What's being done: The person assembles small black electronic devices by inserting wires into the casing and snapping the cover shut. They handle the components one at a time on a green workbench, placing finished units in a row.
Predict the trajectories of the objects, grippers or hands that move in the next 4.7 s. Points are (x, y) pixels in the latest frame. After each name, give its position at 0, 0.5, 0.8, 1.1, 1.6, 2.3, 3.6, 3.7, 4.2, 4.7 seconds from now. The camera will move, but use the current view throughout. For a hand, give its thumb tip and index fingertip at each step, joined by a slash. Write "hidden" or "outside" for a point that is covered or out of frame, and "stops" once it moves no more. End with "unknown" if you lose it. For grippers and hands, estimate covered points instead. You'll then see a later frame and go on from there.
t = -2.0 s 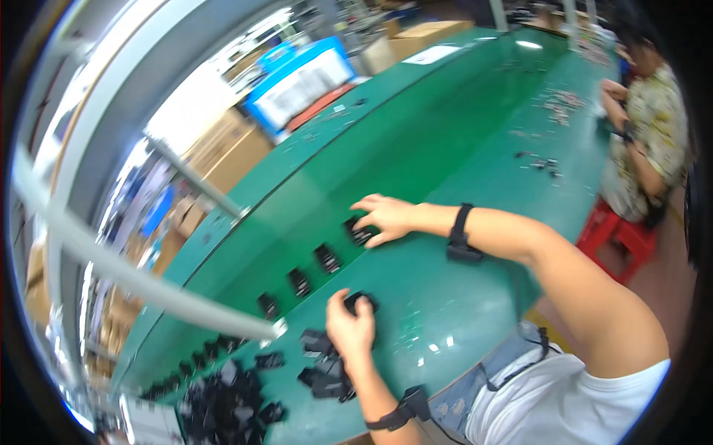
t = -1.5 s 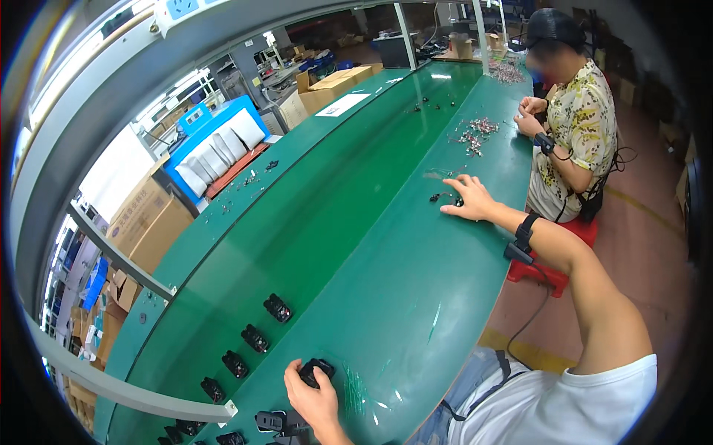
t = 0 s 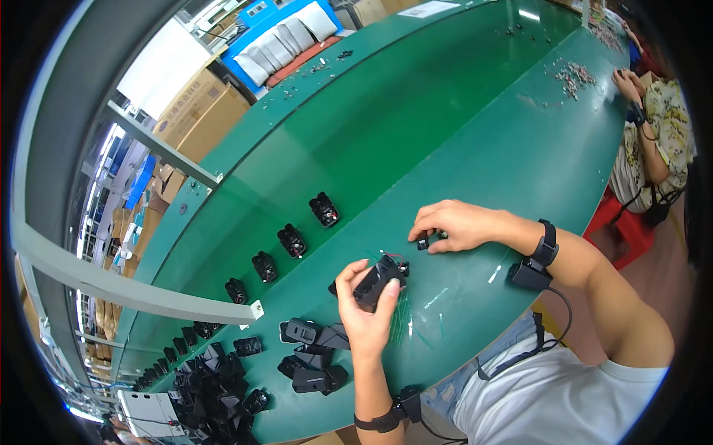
black plastic casing: (377, 283) (407, 281) (409, 284) (407, 287) (412, 286) (400, 271) (412, 269) (412, 269) (410, 276) (383, 257)
small wired component: (423, 240) (411, 263) (410, 262) (408, 264) (414, 261) (414, 273) hidden hidden hidden hidden
left hand: (390, 280)/(365, 264) (422, 290)/(405, 274) (425, 294)/(407, 277) (428, 295)/(403, 274) (429, 300)/(406, 264) (422, 285)/(379, 257) (438, 285)/(391, 253) (438, 286)/(392, 254) (432, 286)/(396, 256) (407, 280)/(356, 255)
right hand: (429, 248)/(415, 239) (415, 260)/(411, 259) (418, 261)/(406, 254) (422, 269)/(417, 262) (425, 266)/(423, 256) (422, 271)/(419, 265) (427, 281)/(430, 271) (427, 282)/(429, 274) (437, 293)/(430, 284) (415, 271)/(401, 259)

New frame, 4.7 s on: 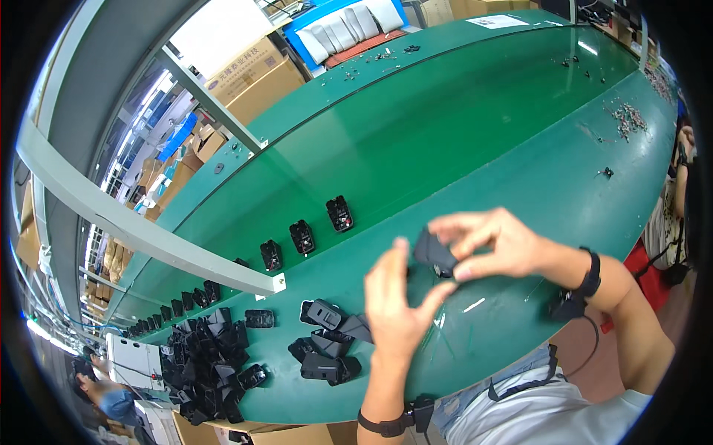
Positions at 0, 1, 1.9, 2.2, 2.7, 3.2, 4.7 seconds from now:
black plastic casing: (435, 253) (381, 191) stops
black casing with pale rim: (394, 266) (398, 262) (429, 262) (429, 262) (445, 266) (453, 268) (460, 267)
small wired component: hidden (445, 269) (476, 240) (474, 234) (470, 246) (474, 243) (463, 283)
left hand: (444, 283)/(400, 247) (409, 271)/(382, 256) (439, 279)/(408, 255) (439, 278)/(409, 254) (456, 284)/(427, 257) (459, 292)/(434, 254) (443, 285)/(442, 253)
right hand: (458, 275)/(446, 260) (452, 281)/(442, 261) (471, 250)/(465, 243) (469, 240)/(468, 234) (473, 247)/(467, 242) (477, 247)/(471, 243) (469, 284)/(464, 280)

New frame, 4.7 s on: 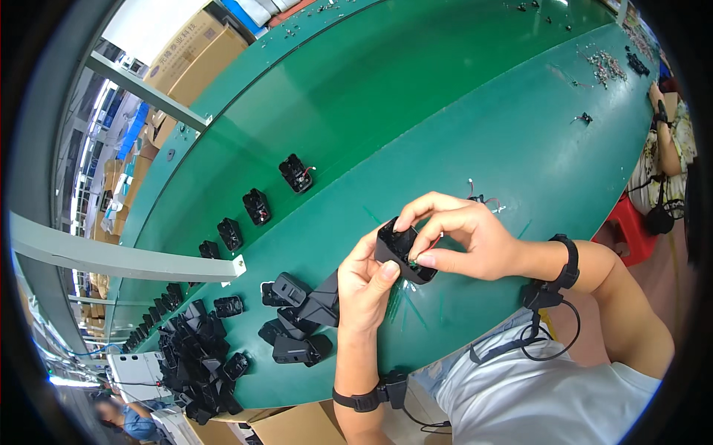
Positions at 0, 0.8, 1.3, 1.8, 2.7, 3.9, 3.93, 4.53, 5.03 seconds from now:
black casing with pale rim: (404, 251) (395, 241) (379, 256) (339, 282) (336, 140) (301, 168) stops
black plastic casing: hidden hidden hidden hidden (334, 243) (352, 245) (352, 244) (382, 240) (392, 247)
small wired component: hidden hidden hidden (390, 276) (390, 276) (395, 263) (395, 261) (403, 240) (408, 259)
left hand: (392, 265)/(392, 223) (387, 245)/(383, 220) (382, 247)/(374, 223) (361, 239)/(339, 229) (336, 262)/(335, 239) (372, 248)/(344, 225) (372, 248)/(344, 224) (412, 265)/(362, 215) (425, 273)/(374, 219)
right hand: (422, 263)/(416, 259) (427, 269)/(412, 254) (428, 245)/(413, 256) (416, 251)/(402, 235) (354, 155)/(347, 140) (411, 265)/(393, 252) (410, 264)/(392, 252) (413, 241)/(408, 235) (414, 257)/(411, 254)

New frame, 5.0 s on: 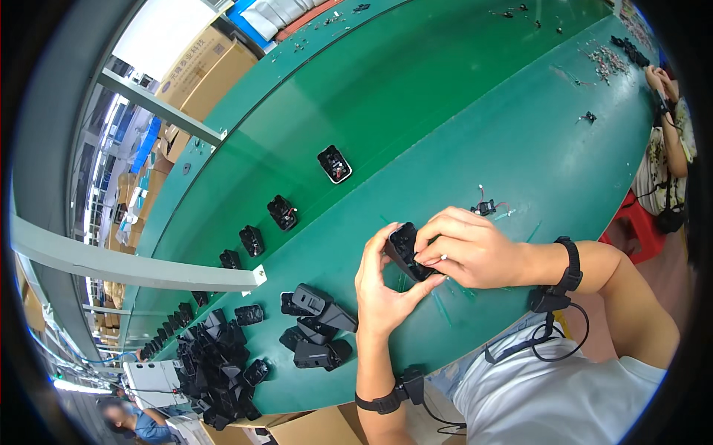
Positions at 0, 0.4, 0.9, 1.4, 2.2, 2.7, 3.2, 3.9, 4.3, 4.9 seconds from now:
black plastic casing: (409, 251) (413, 256) (405, 269) (395, 263) (403, 261) (404, 261) (367, 221) (336, 168) (320, 180) (320, 180)
black plastic casing: (311, 299) (311, 299) (311, 299) (311, 299) (311, 299) (311, 299) (331, 291) (365, 275) (390, 267) (405, 267)
small wired component: (485, 207) (485, 207) (485, 207) (485, 207) (485, 207) (485, 207) (485, 207) (490, 203) (493, 201) (448, 204)
left hand: (441, 276)/(392, 225) (449, 279)/(399, 219) (449, 291)/(403, 218) (442, 274)/(391, 220) (433, 262)/(389, 221) (440, 262)/(390, 222) (343, 277)/(298, 267) (380, 270)/(356, 235) (409, 262)/(384, 239) (422, 262)/(404, 237)
right hand: (430, 260)/(427, 257) (430, 266)/(427, 262) (426, 272)/(421, 265) (431, 269)/(416, 261) (429, 272)/(420, 262) (431, 266)/(415, 257) (405, 221)/(403, 203) (374, 181)/(365, 159) (500, 221)/(481, 199) (439, 224)/(432, 213)

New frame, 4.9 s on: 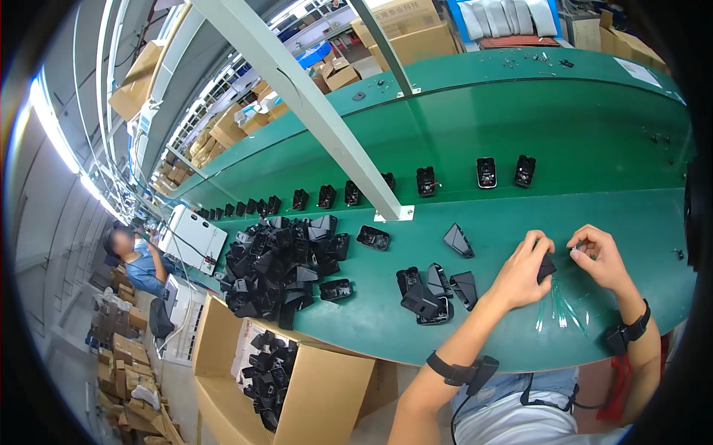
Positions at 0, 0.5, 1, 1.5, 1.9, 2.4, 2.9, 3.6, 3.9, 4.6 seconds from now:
black plastic casing: (545, 268) (559, 278) (555, 278) (557, 279) (558, 280) (559, 285) (561, 286) (566, 258) (570, 267) (565, 270)
small wired component: (579, 248) (567, 273) (561, 266) (554, 268) (559, 263) (559, 261) (559, 266) (558, 274) (561, 273) (551, 289)
left hand: (545, 277)/(548, 249) (567, 282)/(556, 271) (559, 281)/(558, 268) (552, 267)/(551, 267) (552, 274)/(557, 267) (548, 277)/(561, 270) (555, 263)/(558, 249) (562, 272)/(554, 225) (563, 276)/(559, 237) (534, 238)/(555, 259)
right hand: (573, 255)/(573, 245) (569, 261)/(571, 261) (571, 266)/(565, 254) (569, 271)/(568, 260) (572, 267)/(572, 257) (574, 261)/(574, 255) (564, 289)/(569, 282) (575, 274)/(575, 268) (575, 273)/(578, 268) (563, 288)/(568, 281)

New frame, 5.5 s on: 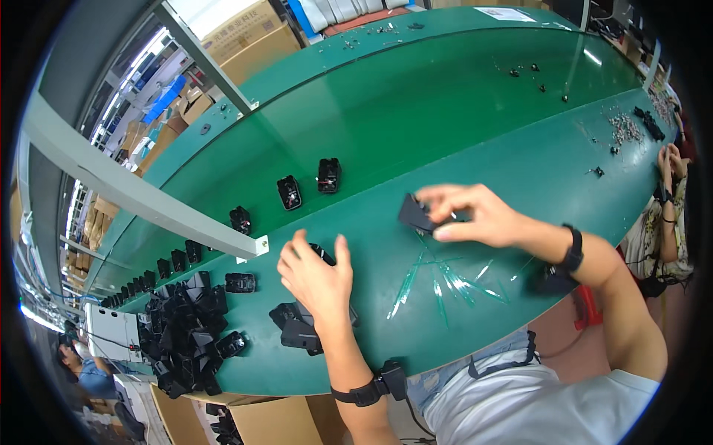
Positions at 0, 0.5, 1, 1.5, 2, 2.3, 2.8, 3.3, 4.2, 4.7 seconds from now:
black plastic casing: (418, 214) (372, 161) (342, 174) stops
black plastic casing: (322, 256) (368, 252) (418, 243) (456, 259) (455, 255) (454, 255) (431, 248) (432, 253) (456, 261) (413, 197)
small wired component: hidden (462, 226) (474, 222) (463, 229) (468, 226) (469, 221) (456, 248) (445, 262) hidden hidden
left hand: (336, 243)/(307, 235) (389, 263)/(350, 218) (437, 257)/(398, 214) (469, 272)/(457, 243) (463, 276)/(453, 245) (463, 280)/(455, 241) (458, 277)/(416, 220) (455, 274)/(426, 224) (468, 278)/(437, 217) (402, 249)/(369, 222)
right hand: (437, 233)/(432, 220) (385, 175)/(381, 160) (471, 232)/(463, 223) (472, 225)/(463, 223) (473, 229)/(468, 223) (473, 223)/(472, 220) (462, 248)/(461, 241) (454, 266)/(460, 261) (472, 285)/(468, 267) (424, 220)/(431, 208)

